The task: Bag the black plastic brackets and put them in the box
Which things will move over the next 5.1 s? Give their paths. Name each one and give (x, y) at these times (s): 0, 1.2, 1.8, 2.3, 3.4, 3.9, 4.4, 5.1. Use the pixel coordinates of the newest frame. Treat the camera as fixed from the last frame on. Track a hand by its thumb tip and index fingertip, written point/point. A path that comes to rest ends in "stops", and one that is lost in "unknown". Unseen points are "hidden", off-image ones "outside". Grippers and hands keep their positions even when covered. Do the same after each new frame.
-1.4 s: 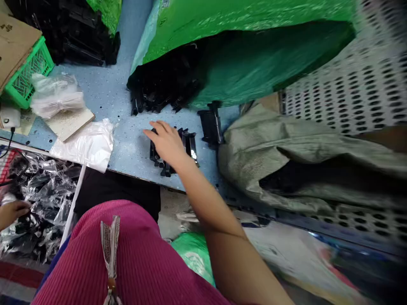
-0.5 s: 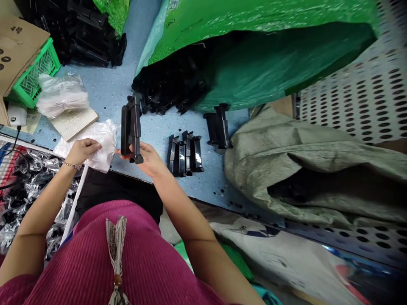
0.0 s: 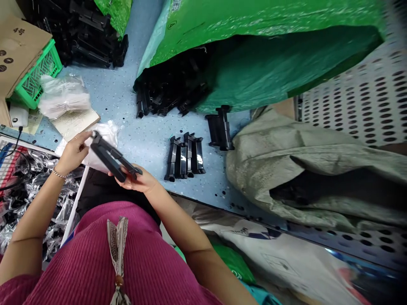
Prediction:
black plastic bracket: (176, 158) (169, 159) (125, 134) (111, 136) (108, 154) (30, 206) hidden hidden
black plastic bracket: (194, 154) (194, 154) (194, 154) (194, 154) (194, 154) (194, 154) (178, 150) (116, 127)
clear plastic bag: hidden hidden (102, 155) (98, 153) (103, 148) (31, 204) hidden hidden
right hand: (119, 165)/(113, 172) (173, 168)/(179, 156) (122, 149)/(121, 148) (109, 145)/(109, 145) (109, 160)/(107, 163) (173, 155)/(170, 150) (178, 163)/(175, 160) (114, 140)/(112, 141)

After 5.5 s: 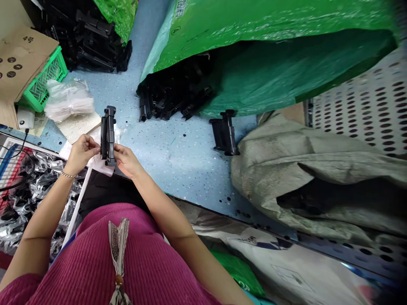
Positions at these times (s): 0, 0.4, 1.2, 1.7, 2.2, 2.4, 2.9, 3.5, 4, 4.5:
black plastic bracket: (108, 136) (114, 145) (116, 165) (70, 215) hidden hidden hidden hidden hidden hidden
black plastic bracket: (225, 133) (225, 133) (225, 133) (225, 133) (225, 133) (234, 123) (166, 144) (162, 138) (155, 156) (186, 165)
black plastic bracket: hidden hidden hidden hidden hidden hidden hidden hidden (188, 94) (175, 125)
clear plastic bag: (102, 158) (101, 153) (111, 155) (75, 208) hidden hidden hidden hidden hidden hidden
left hand: (101, 150)/(92, 144) (90, 147)/(94, 139) (100, 174)/(115, 156) (69, 213)/(75, 213) unknown
right hand: (109, 151)/(109, 151) (110, 159)/(111, 157) (117, 172)/(115, 174) (112, 186)/(106, 181) (142, 163)/(138, 160) (202, 140)/(201, 131) (168, 148)/(159, 150) (148, 162)/(146, 166) (173, 100)/(170, 98) (170, 133)/(162, 129)

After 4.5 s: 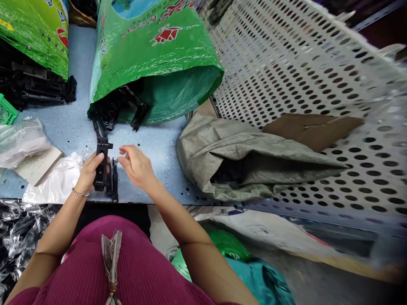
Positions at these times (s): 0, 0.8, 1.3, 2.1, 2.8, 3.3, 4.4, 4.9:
black plastic bracket: (102, 164) (99, 176) (111, 189) stops
black plastic bracket: (139, 115) (138, 115) (116, 154) (93, 165) (124, 177) stops
black plastic bracket: hidden (100, 127) (100, 127) (100, 127) (88, 159) (89, 166) hidden hidden
black plastic bracket: hidden hidden hidden hidden (108, 118) (108, 118) (109, 166) (95, 168)
left hand: (105, 152)/(108, 157) (101, 167)/(96, 161) (113, 156)/(113, 149) (96, 163)/(86, 156) (88, 154)/(92, 151) (93, 157)/(96, 157) (109, 157)/(114, 155) (102, 158)/(104, 160)
right hand: (115, 159)/(111, 154) (128, 125)/(136, 118) unknown

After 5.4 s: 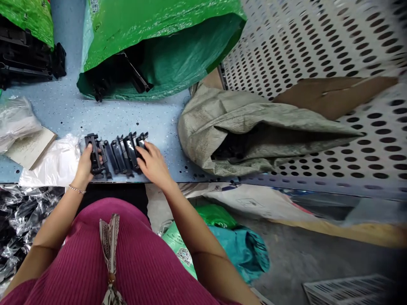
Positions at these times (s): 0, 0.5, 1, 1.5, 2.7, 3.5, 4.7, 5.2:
black plastic bracket: (141, 147) (139, 160) stops
black plastic bracket: (120, 156) (120, 156) (120, 156) (120, 156) (120, 156) (120, 156) (118, 156) (106, 161)
black plastic bracket: (109, 158) (109, 158) (109, 158) (109, 158) (116, 161) (71, 156) (24, 241) hidden
black plastic bracket: (94, 154) (91, 194) (93, 149) (74, 153) hidden hidden hidden hidden
clear plastic bag: hidden hidden hidden hidden hidden (68, 177) (30, 236) hidden
left hand: (91, 142)/(101, 149) (93, 171)/(104, 184) (63, 174)/(63, 177) (48, 180)/(55, 168) (22, 245)/(11, 257) (62, 174)/(61, 174) (35, 240)/(37, 237) (36, 205)/(37, 212)
right hand: (139, 158)/(136, 148) (116, 176)/(105, 171) (96, 163)/(96, 164) (78, 167)/(80, 171) (123, 168)/(120, 156) (77, 168)/(78, 166) (118, 162)/(109, 155) (119, 157)/(115, 154)

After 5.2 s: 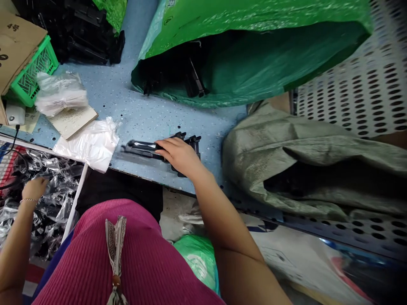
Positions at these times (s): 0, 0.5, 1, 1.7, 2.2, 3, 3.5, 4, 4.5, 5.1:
black plastic bracket: (194, 147) (194, 147) (194, 147) (194, 147) (194, 147) (194, 147) (194, 147) (194, 147) (168, 153) (125, 125)
black plastic bracket: (179, 138) (179, 138) (179, 138) (179, 138) (152, 153) (114, 131) (111, 157) (47, 197) hidden hidden
black plastic bracket: (143, 149) (131, 127) (119, 151) (45, 204) hidden hidden hidden hidden hidden hidden
clear plastic bag: hidden (102, 146) (101, 147) (47, 203) hidden hidden hidden hidden hidden hidden
clear plastic bag: hidden hidden hidden hidden hidden (100, 149) (104, 149) (50, 194) hidden hidden
left hand: (58, 172)/(57, 179) (100, 147)/(98, 149) (86, 146)/(92, 131) (51, 207)/(54, 205) unknown
right hand: (155, 150)/(151, 147) (132, 143)/(124, 149) (120, 161)/(113, 168) (142, 161)/(129, 155) (163, 150)/(156, 146) (113, 142)/(111, 147) (114, 165)/(110, 172) (145, 164)/(135, 158) (177, 153)/(174, 149) (120, 143)/(116, 149)

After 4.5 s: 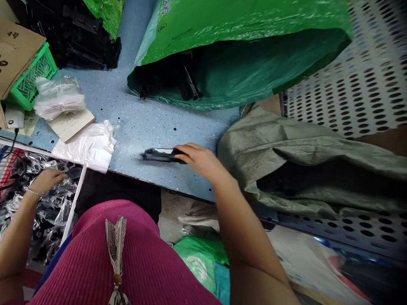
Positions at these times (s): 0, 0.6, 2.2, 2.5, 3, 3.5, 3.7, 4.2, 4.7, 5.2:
black plastic bracket: (164, 155) (119, 131) hidden hidden hidden hidden hidden hidden hidden hidden
black plastic bracket: hidden hidden hidden hidden hidden (185, 113) (195, 125) (166, 129) (166, 148) (166, 148)
black plastic bracket: hidden hidden hidden hidden hidden (176, 104) (176, 104) (176, 104) (146, 120) (139, 124)
right hand: (173, 155)/(170, 151) (117, 146)/(114, 151) (125, 169)/(121, 168) (152, 133)/(148, 128) (171, 75)/(168, 75) (155, 149)/(142, 158) (170, 130)/(169, 130) (154, 143)/(149, 150) (161, 119)/(153, 121) (142, 145)/(141, 148)

